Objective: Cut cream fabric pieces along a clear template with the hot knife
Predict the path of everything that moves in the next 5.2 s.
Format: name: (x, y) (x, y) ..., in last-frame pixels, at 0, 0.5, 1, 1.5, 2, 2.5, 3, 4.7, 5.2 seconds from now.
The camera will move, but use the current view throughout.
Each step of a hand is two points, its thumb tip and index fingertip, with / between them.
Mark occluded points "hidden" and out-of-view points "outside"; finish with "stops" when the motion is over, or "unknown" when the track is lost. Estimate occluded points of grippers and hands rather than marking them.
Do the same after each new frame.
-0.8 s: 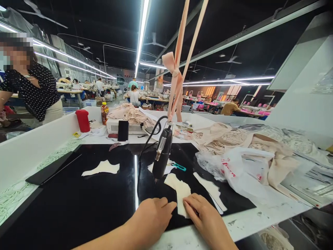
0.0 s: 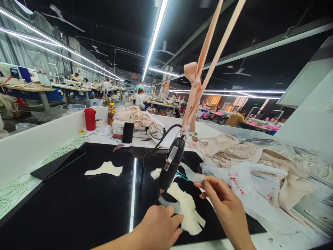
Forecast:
thin cream fabric piece: (180, 194) (186, 205) (186, 209) (172, 222) (170, 227) (153, 233) (153, 231) (125, 228) (119, 222)
thin cream fabric piece: hidden hidden hidden hidden hidden (172, 218) (169, 192) (168, 198) (168, 198)
left hand: (181, 232)/(179, 220) (177, 215)/(179, 212) (178, 202)/(179, 207) (181, 209)/(174, 216) (173, 212)/(166, 215) (161, 218)/(151, 221) (156, 216)/(148, 221) (121, 218)/(119, 214) (114, 213)/(112, 211)
right hand: (203, 181)/(200, 181) (203, 207)/(199, 204) (201, 217)/(197, 216) (188, 225)/(184, 228) (179, 239)/(169, 231) (178, 208)/(178, 218) (170, 182)/(170, 186) unknown

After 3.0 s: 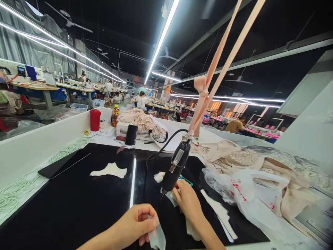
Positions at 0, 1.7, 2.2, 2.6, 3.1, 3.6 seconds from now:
thin cream fabric piece: (157, 236) (129, 233) (123, 225) (138, 239) (127, 237) (123, 222)
left hand: (163, 220)/(154, 225) (128, 220)/(125, 217) (120, 215)/(118, 213) (130, 224)/(124, 225) (131, 216)/(129, 235) (120, 239)/(119, 238)

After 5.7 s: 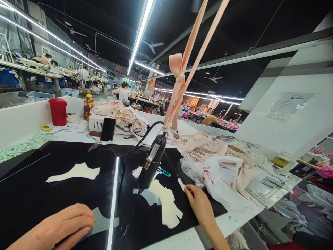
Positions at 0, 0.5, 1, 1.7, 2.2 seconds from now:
sheer white mesh piece: (186, 191) (188, 191) (211, 195) (170, 218) (149, 227)
right hand: (186, 188)/(186, 189) (189, 186)/(189, 190) (214, 182)/(215, 186) (173, 193)/(171, 199) (151, 225)/(146, 230)

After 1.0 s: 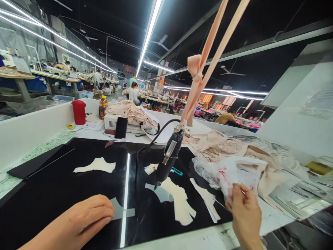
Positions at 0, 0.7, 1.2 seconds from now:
sheer white mesh piece: (227, 194) (186, 211) (164, 218)
right hand: (230, 183)/(231, 187) (186, 190)/(183, 196) (164, 218)/(159, 223)

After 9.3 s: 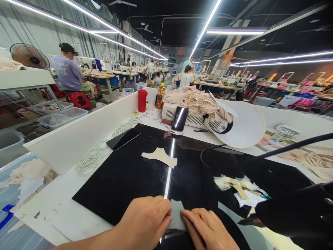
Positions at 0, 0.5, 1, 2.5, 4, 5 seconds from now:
black electric hot knife: (299, 215) (299, 215) (299, 215) hidden (257, 192) (271, 195)
thin cream fabric piece: (176, 215) (176, 215) (175, 215) (191, 235) (183, 222) (192, 237)
sheer white mesh piece: (176, 215) (176, 215) (175, 215) (191, 235) (183, 222) (192, 237)
left hand: (167, 217)/(166, 222) (166, 216)/(165, 219) (166, 215)/(164, 219) outside/(186, 235) outside/(185, 238) outside/(187, 238)

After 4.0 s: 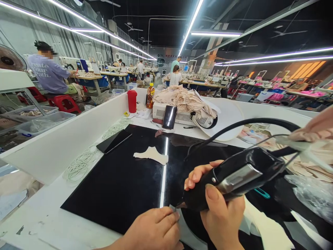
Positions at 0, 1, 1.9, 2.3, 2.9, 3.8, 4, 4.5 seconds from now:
black electric hot knife: (234, 178) (245, 179) (314, 233) (312, 228) (315, 230) (310, 226) (303, 224) (249, 194)
thin cream fabric piece: (175, 215) (184, 228) (185, 221) (195, 232) (199, 235) (198, 236) (199, 237) (172, 217)
sheer white mesh piece: (175, 215) (184, 228) (185, 221) (195, 232) (199, 235) (198, 236) (199, 237) (172, 217)
left hand: (187, 240)/(178, 229) (186, 243)/(180, 229) (184, 236)/(184, 223) (200, 242)/(195, 232) (197, 235)/(192, 239) (196, 235)/(194, 240) (198, 239)/(196, 241) (145, 229)/(152, 213)
right hand: (206, 178)/(212, 168) (220, 181)/(225, 168) (272, 235)/(269, 205) (273, 233)/(269, 204) (284, 233)/(276, 203) (274, 233)/(267, 201) (266, 230)/(262, 204) (218, 210)/(225, 186)

